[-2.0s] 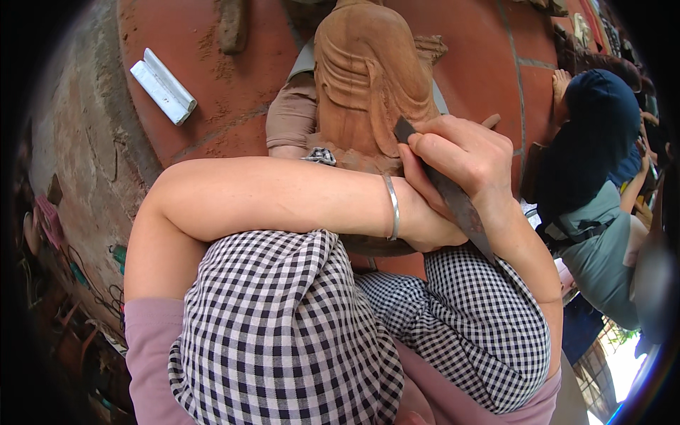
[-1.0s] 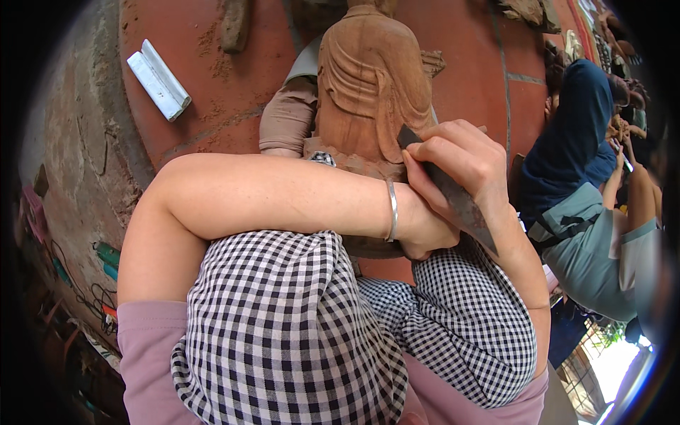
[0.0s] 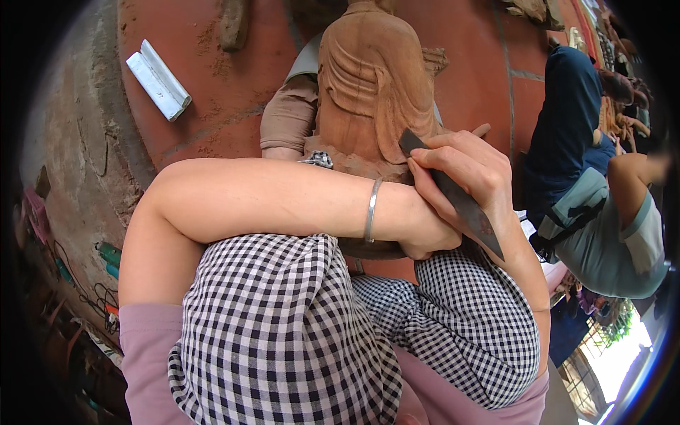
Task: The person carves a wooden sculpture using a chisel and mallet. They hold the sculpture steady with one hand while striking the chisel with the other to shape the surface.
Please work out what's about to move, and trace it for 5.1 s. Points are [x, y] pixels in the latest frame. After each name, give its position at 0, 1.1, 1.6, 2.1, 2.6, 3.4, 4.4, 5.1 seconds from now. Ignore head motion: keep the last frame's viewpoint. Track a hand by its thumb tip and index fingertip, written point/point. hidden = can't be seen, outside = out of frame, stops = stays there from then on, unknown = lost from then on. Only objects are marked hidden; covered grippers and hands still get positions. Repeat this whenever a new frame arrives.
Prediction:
flat metal scraper blade: [453, 192] [426, 40] [436, 59] [431, 37] [506, 66] outside outside outside
carved wooden statue on lotus base: [375, 98] [382, 94] [375, 97] [374, 95] [378, 96] [394, 94] stops
left hand: [426, 247]/[429, 236] [433, 239]/[433, 227] [434, 233]/[434, 221] [435, 230]/[434, 220] [434, 224]/[433, 214] [449, 228]/[449, 215] [455, 229]/[454, 216] [455, 229]/[455, 215]
right hand: [422, 168]/[424, 153] [408, 78]/[414, 67] [408, 84]/[403, 56] [408, 68]/[416, 61] [451, 57]/[451, 57] [405, 7]/[416, 12] outside/[414, 3] outside/[397, 3]

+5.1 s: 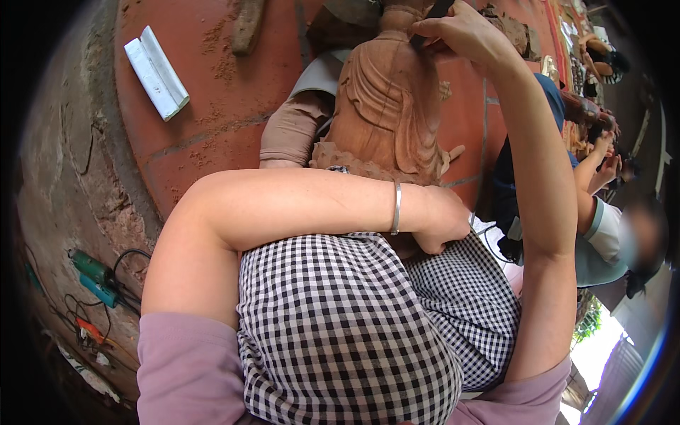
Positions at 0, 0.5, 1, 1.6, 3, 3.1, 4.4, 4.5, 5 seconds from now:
flat metal scraper blade: [436, 13] [451, 23] [476, 34] [477, 51] [463, 22] [464, 19] outside outside outside
carved wooden statue on lotus base: [387, 113] [385, 112] [367, 121] [390, 137] stops
left hand: [436, 246]/[436, 234] [436, 244]/[435, 230] [395, 264]/[405, 257] [453, 66]/[438, 54] [443, 45]/[429, 31] [443, 39]/[430, 25] [420, 14]/[414, 6] [420, 16]/[413, 8] [418, 27]/[406, 19]
right hand: [409, 32]/[415, 37] [422, 40]/[422, 40] [445, 40]/[449, 47] [447, 83]/[437, 74] [440, 62]/[421, 52] [441, 57]/[424, 51] [409, 27]/[401, 25] [410, 31]/[402, 29] [408, 49]/[415, 48]

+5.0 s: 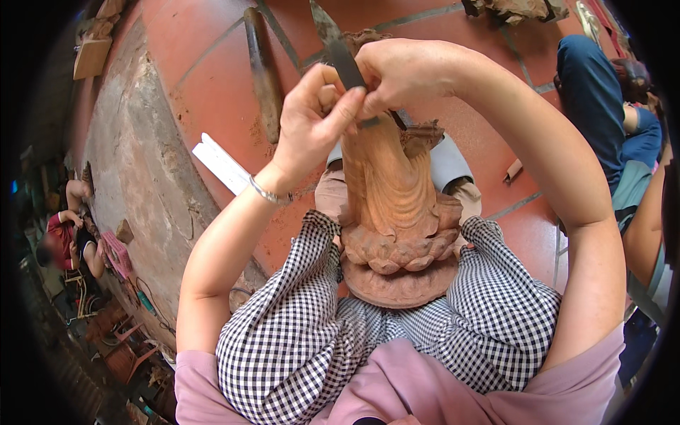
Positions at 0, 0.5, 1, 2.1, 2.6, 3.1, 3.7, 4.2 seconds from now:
flat metal scraper blade: [344, 62] [372, 48] [400, 69] [380, 46] [374, 50] [364, 52] [346, 52] [357, 81]
left hand: [357, 88]/[349, 84] [370, 77]/[363, 74] [388, 104]/[379, 100] [373, 86]/[365, 85] [372, 96]/[368, 97] [365, 96]/[363, 96] [362, 98]/[359, 100] [336, 66]/[352, 43]
right hand: [363, 108]/[376, 100] [368, 60]/[367, 55] [389, 85]/[386, 81] [370, 71]/[368, 71] [367, 77]/[369, 80] [361, 78]/[366, 78] [354, 85]/[363, 83] [343, 88]/[368, 108]

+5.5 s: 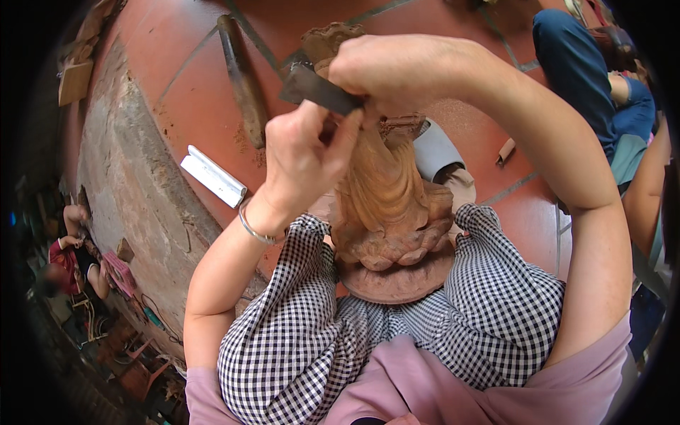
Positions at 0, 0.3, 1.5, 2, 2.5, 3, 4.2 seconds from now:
flat metal scraper blade: [327, 95] [336, 129] [356, 176] [342, 178] [318, 158] [320, 166] [334, 109]
left hand: [357, 121]/[352, 114] [366, 137]/[360, 131] [374, 157]/[371, 157] [368, 158]/[366, 160] [360, 152]/[359, 147] [360, 159]/[354, 152] [358, 128]/[351, 118]
right hand: [373, 124]/[353, 114] [372, 126]/[356, 122] [382, 144]/[372, 139] [377, 141]/[375, 138] [372, 141]/[362, 139] [377, 149]/[366, 145] [380, 133]/[357, 121]

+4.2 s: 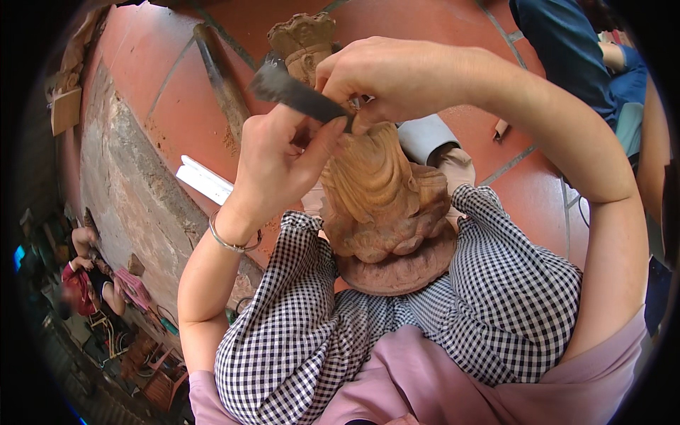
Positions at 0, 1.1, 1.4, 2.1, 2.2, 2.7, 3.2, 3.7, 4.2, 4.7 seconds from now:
flat metal scraper blade: [307, 101] [267, 134] [271, 150] [259, 69] [282, 74] [314, 102] [296, 69] [285, 63] [287, 65] [308, 91]
left hand: [334, 118]/[326, 108] [310, 135]/[303, 131] [303, 137]/[299, 133] [297, 81]/[293, 74] [317, 92]/[311, 85] [337, 116]/[334, 101] [324, 90]/[320, 85] [309, 77]/[307, 75] [309, 73]/[309, 76] [318, 89]/[333, 96]
right hand: [359, 120]/[334, 110] [322, 132]/[322, 125] [325, 141]/[321, 129] [322, 102]/[316, 95] [338, 110]/[327, 105] [352, 121]/[330, 116] [344, 105]/[327, 101] [337, 100]/[321, 97] [334, 90]/[323, 81] [379, 77]/[383, 85]

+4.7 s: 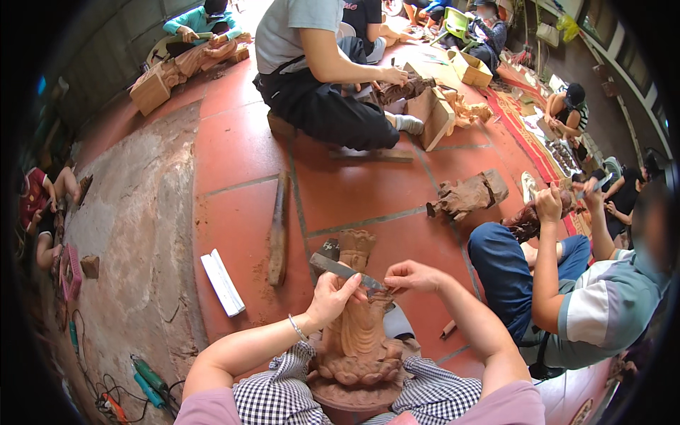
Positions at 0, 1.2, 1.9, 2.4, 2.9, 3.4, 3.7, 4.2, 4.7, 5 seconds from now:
flat metal scraper blade: [345, 272] [340, 280] [343, 282] [325, 282] [323, 286] [326, 262] [337, 264] [379, 286] [369, 288] [359, 287]
left hand: [358, 274]/[361, 281] [348, 279]/[354, 287] [341, 281]/[341, 286] [328, 279]/[328, 283] [322, 281]/[323, 285] [337, 271]/[336, 266] [344, 281]/[341, 275] [351, 310]/[349, 303] [347, 301]/[345, 298] [341, 298]/[336, 296]
right hand: [385, 280]/[384, 286] [363, 335]/[353, 330] [365, 338]/[355, 332] [360, 345]/[357, 337] [373, 345]/[371, 342] [356, 281]/[355, 272] [347, 288]/[341, 274] [364, 308]/[362, 301] [360, 306]/[355, 300] [355, 302]/[346, 295]

